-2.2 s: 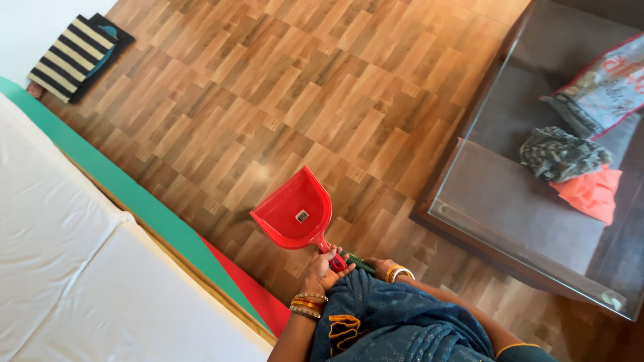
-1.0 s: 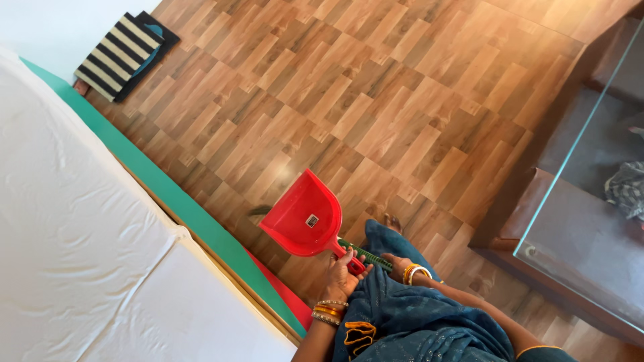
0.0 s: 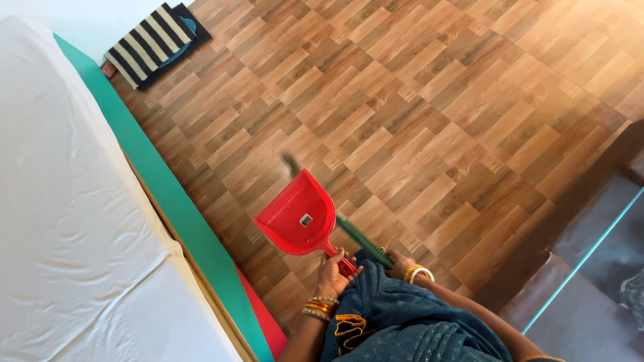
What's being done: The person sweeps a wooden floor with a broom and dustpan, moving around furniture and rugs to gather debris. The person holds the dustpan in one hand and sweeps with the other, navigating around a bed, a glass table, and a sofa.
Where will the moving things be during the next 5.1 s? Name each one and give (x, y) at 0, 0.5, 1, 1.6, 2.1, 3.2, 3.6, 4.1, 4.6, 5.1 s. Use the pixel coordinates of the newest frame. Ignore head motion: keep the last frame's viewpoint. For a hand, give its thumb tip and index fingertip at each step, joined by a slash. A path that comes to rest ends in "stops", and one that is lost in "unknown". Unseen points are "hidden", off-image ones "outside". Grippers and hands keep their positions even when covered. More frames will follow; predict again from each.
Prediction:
red plastic dustpan: (301, 217) (305, 196) (290, 167) (270, 165) (270, 161) (245, 127) (237, 104) (232, 78) (222, 62) (216, 63)
grass broom with green handle: (338, 220) (384, 179) (335, 152) (351, 150) (327, 128) (331, 90) (271, 128) (310, 73) (268, 55) (263, 61)
left hand: (342, 251)/(337, 250) (341, 231)/(338, 230) (329, 197)/(326, 196) (307, 193)/(304, 193) (304, 189)/(302, 190) (279, 153)/(276, 154) (271, 129)/(268, 130) (262, 104)/(260, 106) (249, 89)/(249, 91) (241, 87)/(241, 91)
right hand: (383, 271)/(385, 249) (401, 246)/(408, 236) (370, 223)/(380, 201) (367, 204)/(375, 195) (346, 197)/(356, 177) (329, 154)/(348, 139) (304, 147)/(301, 135) (322, 122)/(334, 115) (290, 110)/(298, 98) (282, 103)/(290, 89)

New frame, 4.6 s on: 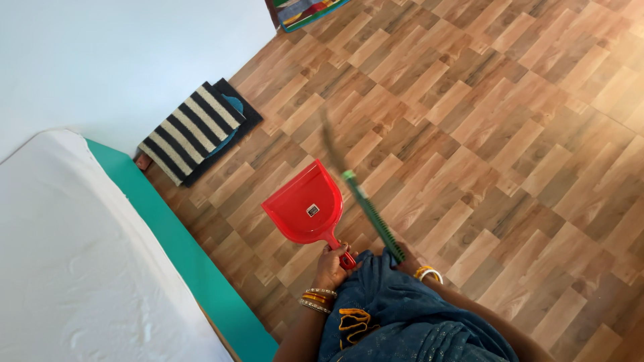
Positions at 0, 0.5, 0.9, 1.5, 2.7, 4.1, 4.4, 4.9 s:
red plastic dustpan: (307, 207) (298, 208) (300, 204) (298, 195) (302, 132) (373, 58) (382, 55) (405, 63)
grass broom with green handle: (353, 184) (347, 191) (401, 171) (331, 216) (338, 149) (404, 93) (470, 89) (417, 110)
left hand: (345, 246)/(340, 241) (334, 242)/(331, 241) (336, 239)/(332, 236) (333, 229)/(329, 228) (334, 168)/(330, 168) (371, 106)/(370, 106) (380, 103)/(378, 102) (398, 112)/(397, 110)
right hand: (390, 260)/(395, 239) (379, 250)/(383, 227) (390, 236)/(412, 224) (369, 249)/(364, 228) (362, 177)/(362, 162) (400, 155)/(414, 146) (435, 139)/(449, 142) (417, 167)/(428, 159)

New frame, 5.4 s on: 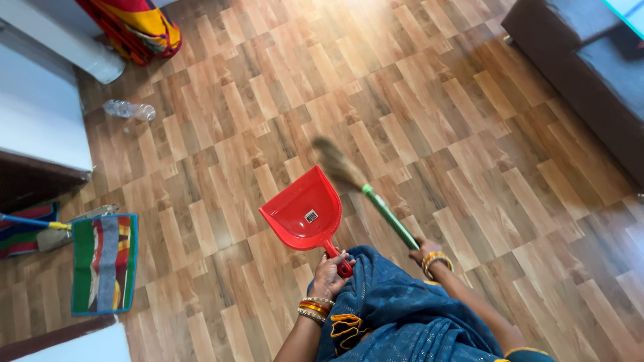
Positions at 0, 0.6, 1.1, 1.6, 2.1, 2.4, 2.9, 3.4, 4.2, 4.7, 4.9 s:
red plastic dustpan: (305, 213) (354, 186) (348, 170) (367, 180) (355, 182) (345, 180) (358, 196) (376, 195) (441, 223) (433, 208) (438, 199)
grass broom with green handle: (368, 191) (376, 222) (409, 175) (438, 229) (417, 269) (389, 213) (448, 264) (429, 257) (534, 305) (491, 260) (443, 237)
left hand: (343, 253)/(338, 250) (376, 237)/(371, 234) (360, 222)/(357, 218) (360, 234)/(359, 229) (343, 235)/(344, 230) (335, 233)/(334, 228) (339, 248)/(339, 242) (361, 245)/(358, 240) (420, 277)/(418, 269) (416, 260)/(414, 253) (419, 250)/(417, 243)
right hand: (406, 254)/(412, 235) (423, 282)/(424, 265) (401, 253)/(415, 252) (371, 291)/(374, 290) (353, 299)/(361, 297) (351, 275)/(357, 279) (366, 291)/(367, 296) (374, 297)/(380, 307) (443, 334)/(449, 341) (434, 313)/(434, 316) (422, 293)/(432, 290)

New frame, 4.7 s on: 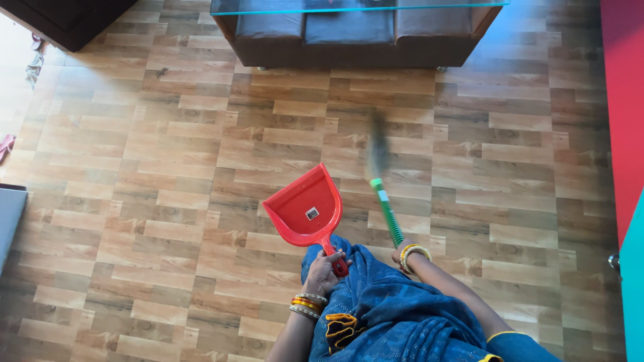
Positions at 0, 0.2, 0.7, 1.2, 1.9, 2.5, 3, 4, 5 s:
red plastic dustpan: (307, 210) (303, 201) (297, 163) (286, 131) (299, 106) (298, 97) (299, 96) (266, 80) (247, 63)
grass broom with green handle: (377, 185) (341, 209) (376, 150) (364, 134) (365, 93) (376, 94) (341, 92) (303, 84) (280, 48)
left hand: (340, 252)/(335, 247) (334, 244)/(329, 240) (320, 207)/(318, 204) (309, 173)/(307, 172) (315, 148)/(314, 147) (317, 134)/(315, 134) (325, 129)/(322, 130) (296, 105)/(294, 106) (277, 85)/(275, 89)
right hand: (395, 256)/(398, 257) (374, 256)/(378, 244) (376, 237)/(393, 228) (366, 194)/(371, 196) (372, 166)/(383, 166) (377, 150)/(383, 152) (381, 149)/(391, 139) (346, 116)/(352, 115) (319, 88)/(324, 87)

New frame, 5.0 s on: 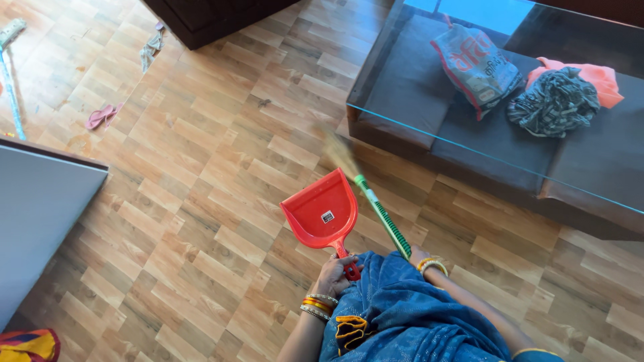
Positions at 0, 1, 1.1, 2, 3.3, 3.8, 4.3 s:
red plastic dustpan: (323, 213) (358, 210) (356, 215) (335, 325) (424, 338) (412, 326) (384, 318)
grass broom with green handle: (364, 187) (398, 154) (390, 166) (335, 228) (398, 290) (413, 275) (322, 242)
left hand: (352, 255)/(348, 254) (401, 239)/(397, 239) (401, 241)/(397, 241) (391, 332)/(387, 330) (473, 302)/(465, 306) (457, 287)/(448, 292) (416, 272)/(412, 278)
right hand: (401, 258)/(406, 251) (415, 214)/(423, 217) (421, 222)/(428, 224) (372, 270)/(376, 269) (468, 239)/(448, 233) (452, 225)/(454, 220) (399, 229)/(386, 214)

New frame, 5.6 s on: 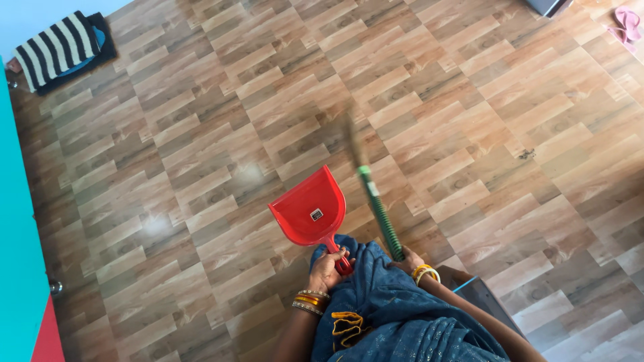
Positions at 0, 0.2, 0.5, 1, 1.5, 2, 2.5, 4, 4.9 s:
red plastic dustpan: (311, 211) (310, 208) (300, 203) (305, 188) (303, 183) (306, 172) (328, 140) (322, 81) (300, 53)
grass broom with green handle: (366, 177) (342, 233) (340, 215) (412, 159) (333, 209) (406, 141) (375, 110) (353, 100) (399, 24)
left hand: (342, 251)/(341, 247) (340, 247)/(339, 245) (332, 240)/(332, 236) (332, 225)/(331, 224) (332, 220)/(330, 216) (337, 204)/(335, 202) (359, 170)/(356, 170) (351, 104)/(350, 106) (327, 73)/(327, 77)
right hand: (384, 264)/(396, 244) (373, 268)/(373, 251) (377, 263)/(379, 252) (387, 223)/(400, 229) (358, 229)/(358, 219) (395, 185)/(398, 198) (394, 173)/(406, 163) (376, 123)/(377, 108) (377, 76)/(397, 75)

